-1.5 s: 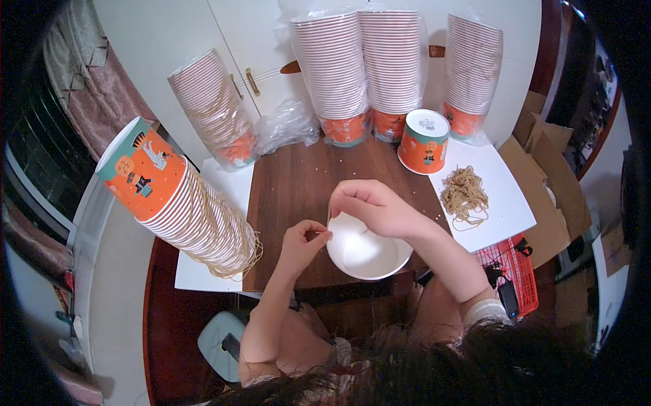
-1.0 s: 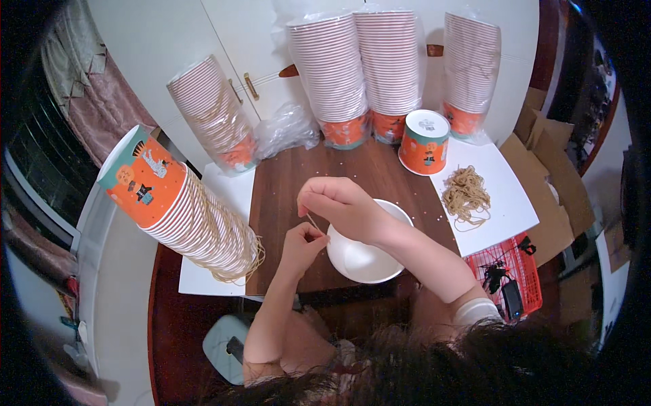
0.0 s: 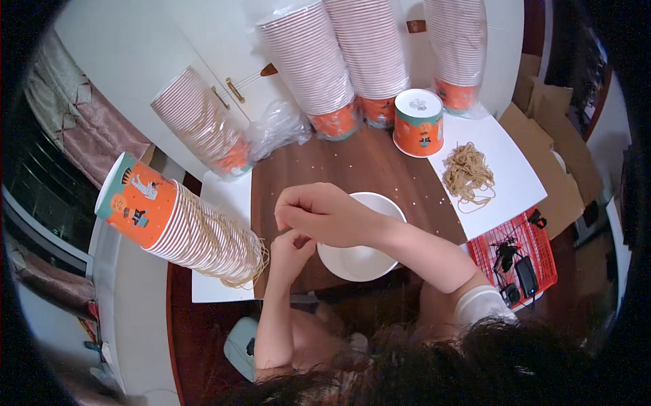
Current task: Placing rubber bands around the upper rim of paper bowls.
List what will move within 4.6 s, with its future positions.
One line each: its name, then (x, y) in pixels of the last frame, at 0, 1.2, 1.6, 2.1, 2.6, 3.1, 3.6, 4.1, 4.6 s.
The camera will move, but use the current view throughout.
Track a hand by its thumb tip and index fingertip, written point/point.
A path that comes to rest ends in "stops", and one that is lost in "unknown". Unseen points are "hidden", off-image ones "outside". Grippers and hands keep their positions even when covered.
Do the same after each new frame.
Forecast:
orange paper bowl with white interior: (361, 247) (361, 247) (361, 247) (366, 239) (333, 222) (325, 220) stops
piece of tan twine: (295, 229) (295, 225) (300, 225) (313, 167) (321, 155) (331, 211) (347, 226) (345, 216) (346, 215)
left hand: (314, 241)/(310, 237) (313, 252)/(314, 251) (317, 250)/(319, 251) (358, 276)/(352, 265) (295, 238)/(300, 227) (338, 242)/(344, 242) (350, 272)/(341, 269) (344, 268)/(332, 266) (345, 268)/(332, 265)
right hand: (283, 214)/(290, 225) (288, 209)/(292, 220) (294, 210)/(297, 217) (324, 168)/(301, 152) (322, 161)/(308, 159) (316, 172)/(308, 174) (394, 240)/(398, 234) (336, 264)/(333, 251) (347, 264)/(346, 259)

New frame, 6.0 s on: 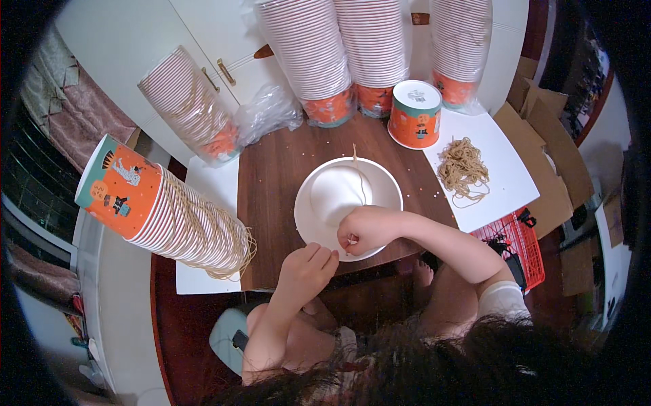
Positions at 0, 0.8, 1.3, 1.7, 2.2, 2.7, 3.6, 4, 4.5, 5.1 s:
piece of tan twine: (364, 200) (357, 204) (350, 193) (354, 191) (359, 189) (358, 191) (314, 211) (329, 210) (338, 212) (331, 213)
left hand: (328, 262)/(331, 257) (323, 258)/(325, 254) (336, 246)/(331, 238) (332, 240)/(326, 237) (328, 238)/(323, 234) (330, 237)/(326, 238) (290, 214)/(290, 210) (326, 213)/(330, 214) (334, 218)/(332, 216) (324, 220)/(330, 222)
right hand: (353, 250)/(351, 247) (357, 255)/(354, 253) (347, 239)/(342, 235) (344, 238)/(340, 233) (342, 237)/(337, 230) (340, 239)/(337, 230) (323, 229)/(319, 224) (320, 203)/(320, 205) (330, 202)/(328, 198) (343, 223)/(342, 221)

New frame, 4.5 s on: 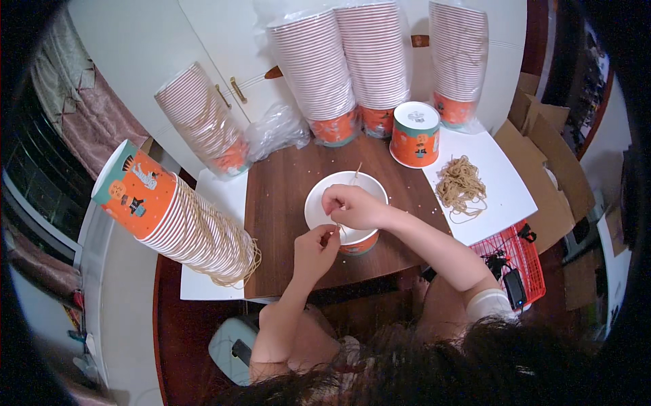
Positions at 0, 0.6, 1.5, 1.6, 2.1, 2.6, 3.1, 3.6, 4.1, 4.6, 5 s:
piece of tan twine: (340, 224) (333, 226) (341, 207) (340, 207) (346, 205) (328, 234) (326, 234) (346, 204) (346, 204) (330, 238) (332, 239)
left hand: (335, 231)/(334, 228) (326, 231)/(332, 234) (325, 236)/(327, 234) (325, 237)/(327, 234) (329, 239)/(329, 234) (329, 251)/(323, 246) (319, 241)/(317, 236) (323, 244)/(321, 237) (325, 241)/(324, 238) stops
right hand: (332, 215)/(330, 211) (343, 235)/(343, 234) (328, 242)/(330, 233) (328, 242)/(330, 234) (331, 240)/(332, 238) (330, 236)/(331, 234) (331, 238)/(331, 235) (331, 237)/(331, 233) (333, 239)/(332, 234) (338, 239)/(329, 224) (335, 251)/(329, 234)

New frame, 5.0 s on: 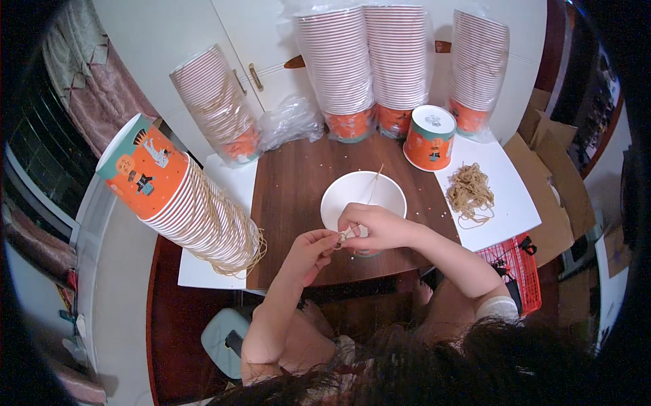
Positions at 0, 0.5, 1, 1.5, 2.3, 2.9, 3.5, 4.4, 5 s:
left hand: (335, 236)/(338, 236) (333, 234)/(336, 236) (343, 242)/(342, 236) (338, 235)/(338, 232) (335, 233)/(338, 232) (328, 226)/(327, 225) (332, 234)/(330, 229) (334, 235)/(334, 233) (328, 227)/(330, 227)
right hand: (348, 245)/(343, 229) (344, 239)/(343, 233) (345, 228)/(345, 227) (347, 229)/(349, 227) (351, 226)/(348, 223) (350, 235)/(348, 233) stops

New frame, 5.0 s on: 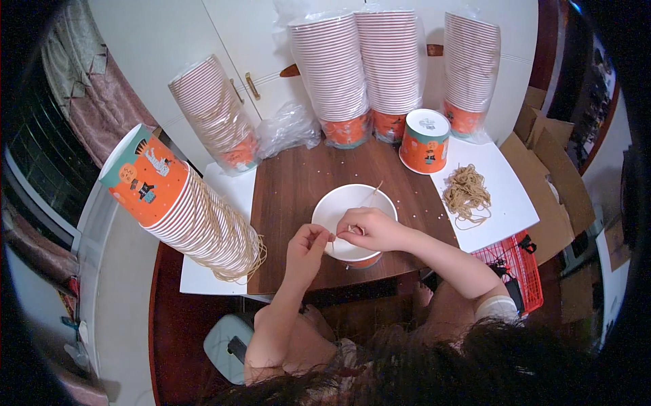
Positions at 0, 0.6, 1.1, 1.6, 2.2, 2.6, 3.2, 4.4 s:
piece of tan twine: (335, 238) (333, 240) (333, 238) (333, 232) (340, 223) (344, 209) (361, 192) (355, 274)
left hand: (325, 232)/(328, 231) (327, 231)/(327, 232) (320, 229)/(321, 231) (319, 229)/(319, 230) (337, 234)/(332, 229) (332, 236)/(324, 235) (324, 256)/(319, 252) (325, 266)/(332, 272)
right hand: (345, 237)/(343, 234) (343, 240)/(341, 237) (344, 241)/(343, 239) (345, 232)/(345, 231) (346, 225)/(342, 216) (355, 200)/(356, 192) (376, 168)/(381, 162) (335, 323)/(330, 314)

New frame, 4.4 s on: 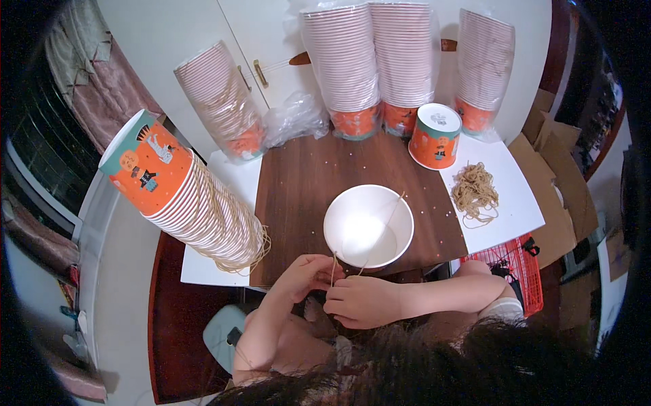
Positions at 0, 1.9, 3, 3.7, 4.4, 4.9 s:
orange paper bowl with white interior: (368, 226) (368, 226) (368, 226) (368, 226) (119, 140) (58, 149)
piece of tan twine: (361, 270) (345, 237) (394, 212) (356, 254) (242, 263) (131, 199)
left hand: (331, 260)/(338, 267) (330, 253)/(329, 248) (345, 259)/(345, 248) (325, 249)/(326, 244) (154, 166)/(146, 172) (94, 169)/(93, 174)
right hand: (340, 319)/(335, 310) (355, 234)/(355, 227) (346, 246)/(341, 239) (366, 251)/(356, 231) (271, 286)/(261, 276) (159, 220)/(158, 215)

